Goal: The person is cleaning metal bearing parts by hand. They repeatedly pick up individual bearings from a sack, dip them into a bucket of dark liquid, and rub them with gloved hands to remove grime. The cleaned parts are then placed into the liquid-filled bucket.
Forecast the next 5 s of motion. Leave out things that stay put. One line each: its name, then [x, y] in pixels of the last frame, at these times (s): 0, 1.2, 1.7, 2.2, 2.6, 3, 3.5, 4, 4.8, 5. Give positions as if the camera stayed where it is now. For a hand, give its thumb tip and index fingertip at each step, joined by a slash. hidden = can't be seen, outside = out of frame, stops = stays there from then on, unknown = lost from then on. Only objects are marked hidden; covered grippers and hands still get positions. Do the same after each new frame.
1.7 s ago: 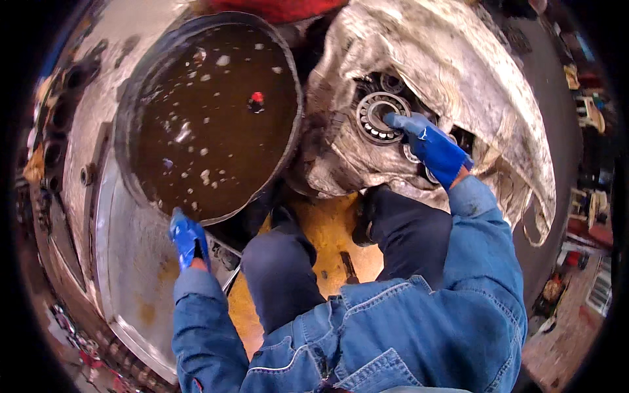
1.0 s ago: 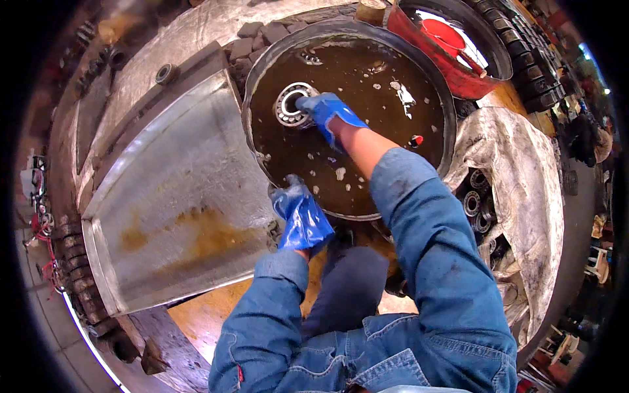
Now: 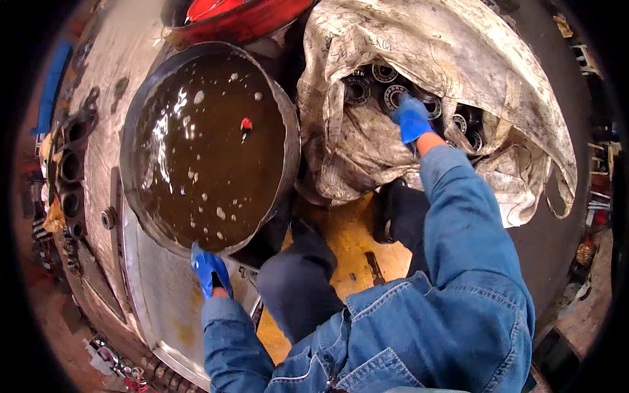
steel roller bearing: [396, 97] [285, 123] [164, 130] [158, 104] stops
steel roller bearing: hidden hidden hidden hidden hidden [358, 91] [352, 110] [386, 128] [167, 197] hidden
left hand: [205, 237]/[209, 228] [205, 230]/[215, 230] [214, 226]/[216, 237] [211, 227]/[213, 232] [203, 233]/[209, 224] [204, 245]/[207, 238] [208, 246]/[207, 239] [215, 231]/[214, 229] [211, 230]/[217, 236] [223, 230]/[217, 230]
right hand: [397, 109]/[408, 97] [282, 144]/[299, 140] [167, 142]/[162, 133] [242, 65]/[248, 45] [392, 119]/[395, 110] [341, 90]/[354, 81] [355, 135]/[354, 119] [396, 143]/[387, 135] [167, 200]/[173, 182] [142, 177]/[144, 162]

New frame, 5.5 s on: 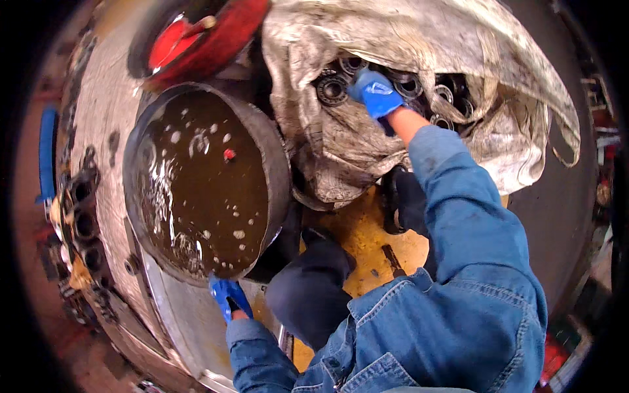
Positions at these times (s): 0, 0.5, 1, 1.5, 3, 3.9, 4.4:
steel roller bearing: hidden [300, 107] [337, 139] [287, 133] hidden hidden hidden
steel roller bearing: [332, 89] [332, 89] [332, 89] hidden [327, 93] [357, 142] [196, 192]
left hand: [219, 264]/[220, 257] [221, 284]/[217, 280] [219, 273]/[219, 263] [214, 260]/[223, 258] [217, 275]/[218, 265] [222, 263]/[221, 259] [220, 259]/[227, 258]
right hand: [351, 87]/[358, 80] [294, 116]/[291, 111] [331, 147]/[331, 145] [303, 130]/[284, 125] [332, 102]/[336, 98] [363, 138]/[353, 133] [192, 186]/[188, 188]

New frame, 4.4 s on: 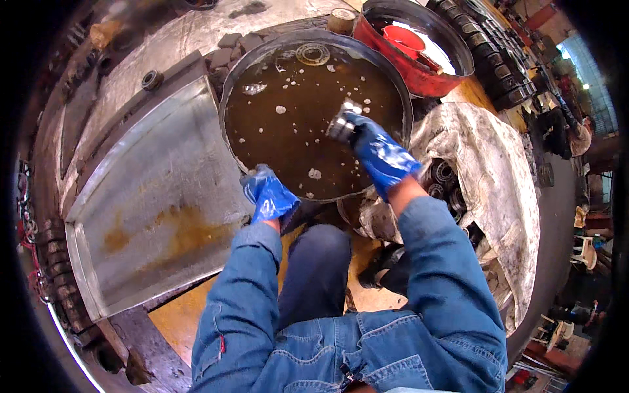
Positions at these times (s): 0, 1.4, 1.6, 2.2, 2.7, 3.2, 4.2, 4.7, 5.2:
steel roller bearing: [345, 121] hidden hidden [331, 83] stops
steel roller bearing: hidden [437, 173] [437, 172] [420, 214] [360, 98] [364, 65] hidden hidden hidden
steel roller bearing: hidden hidden [426, 158] hidden hidden hidden [422, 176] [427, 210] [375, 113]
left hand: [260, 168]/[264, 174] [266, 177]/[267, 175] [260, 177]/[260, 175] [255, 172]/[257, 173] [264, 165]/[269, 174] [256, 173]/[251, 174] [257, 180]/[260, 177] [257, 176]/[253, 174] [261, 164]/[264, 174]
right hand: [352, 116]/[347, 113] [420, 179]/[430, 165] [428, 174]/[433, 165] [428, 207]/[424, 205] [348, 112]/[353, 110] [375, 86]/[377, 83] [409, 188]/[417, 184] [425, 210]/[435, 208] [378, 112]/[388, 113]

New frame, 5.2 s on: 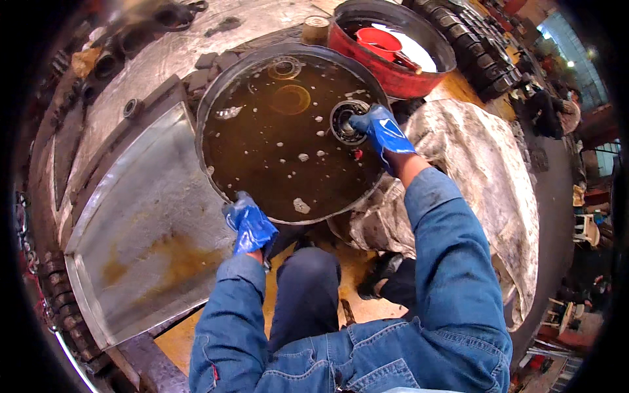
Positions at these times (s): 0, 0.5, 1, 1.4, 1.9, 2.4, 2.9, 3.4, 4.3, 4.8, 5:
steel roller bearing: hidden hidden [397, 157] [393, 156] [379, 200] [415, 181] [370, 114] [362, 111] [346, 106] [346, 106] hidden
steel roller bearing: [446, 211] [446, 211] [446, 211] [446, 211] [446, 211] hidden hidden hidden [440, 210] [385, 135] [336, 99]
left hand: [240, 188]/[244, 198] [240, 202]/[237, 205] [225, 203]/[227, 198] [241, 212]/[235, 204] [240, 207]/[239, 201] [236, 191]/[241, 196] [252, 188]/[251, 192] [233, 189]/[236, 188] [229, 199]/[231, 198] [230, 195]/[232, 199] [234, 194]/[236, 200]
right hand: [353, 121]/[364, 119] [377, 74]/[381, 72] [401, 193]/[408, 186] [385, 144]/[388, 139] [376, 207]/[379, 204] [423, 194]/[416, 186] [378, 103]/[374, 106] [425, 155]/[424, 153] [432, 204]/[437, 197] [384, 152]/[387, 138] [346, 116]/[348, 102]

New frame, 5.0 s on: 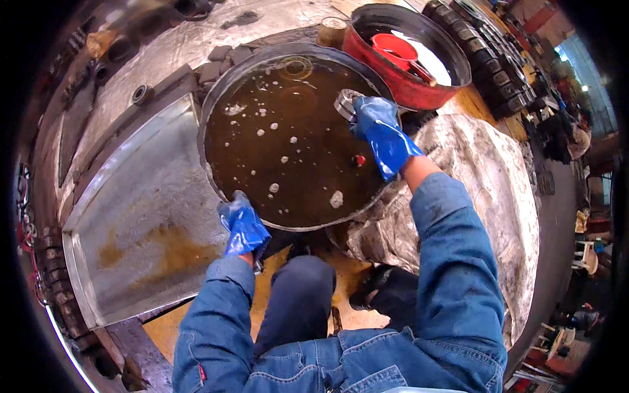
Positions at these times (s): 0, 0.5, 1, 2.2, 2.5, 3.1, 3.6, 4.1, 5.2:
steel roller bearing: [349, 106] [365, 104] stops
steel roller bearing: hidden hidden [450, 230] [357, 125] [315, 104] [328, 79] stops
steel roller bearing: [428, 247] [428, 247] [428, 247] [428, 247] [428, 247] [428, 247] [421, 249] [424, 240] [269, 107]
left hand: [237, 192]/[239, 197] [236, 202]/[235, 195] [237, 195]/[241, 196] [242, 189]/[246, 194] [238, 196]/[229, 207] [237, 195]/[241, 190] [233, 212]/[231, 201] [232, 193]/[239, 193] [256, 205]/[248, 201]
right hand: [357, 124]/[362, 110] [449, 158]/[455, 153] [430, 243]/[443, 234] [349, 147]/[353, 129] [317, 113]/[317, 110] [453, 227]/[457, 227] [412, 245]/[419, 244] [433, 241]/[430, 234] [272, 97]/[271, 90]

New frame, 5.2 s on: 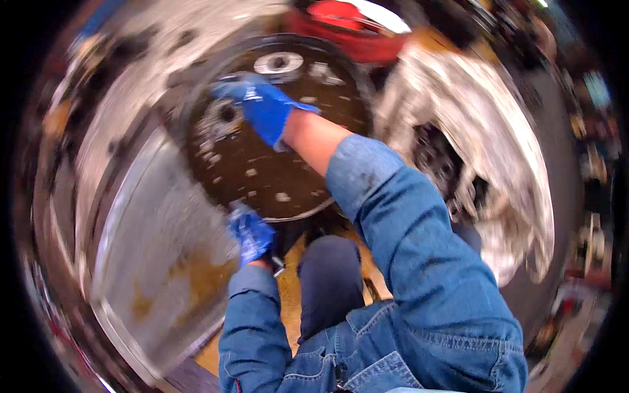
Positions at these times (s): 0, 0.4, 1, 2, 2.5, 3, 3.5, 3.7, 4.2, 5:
steel roller bearing: [452, 208] [452, 208] [445, 214] [269, 149] [196, 147] hidden hidden hidden hidden hidden
steel roller bearing: [423, 157] [423, 157] [423, 157] [423, 157] [423, 157] [422, 156] [421, 155] [422, 156] [394, 159] [242, 182]
left hand: [252, 210]/[244, 209] [226, 202]/[231, 199] [234, 217]/[228, 210] [238, 199]/[239, 196] [252, 201]/[239, 205] [227, 203]/[230, 197] [223, 214]/[226, 211] [228, 222]/[226, 213] [242, 205]/[246, 200] [247, 207]/[240, 203]
right hand: [223, 103]/[221, 96] [454, 168]/[448, 169] [433, 215]/[441, 215] [273, 144]/[267, 149] [181, 158]/[177, 157] [407, 136]/[401, 135] [407, 168]/[411, 164] [402, 177]/[407, 174] [408, 171]/[407, 170] [248, 194]/[247, 191]

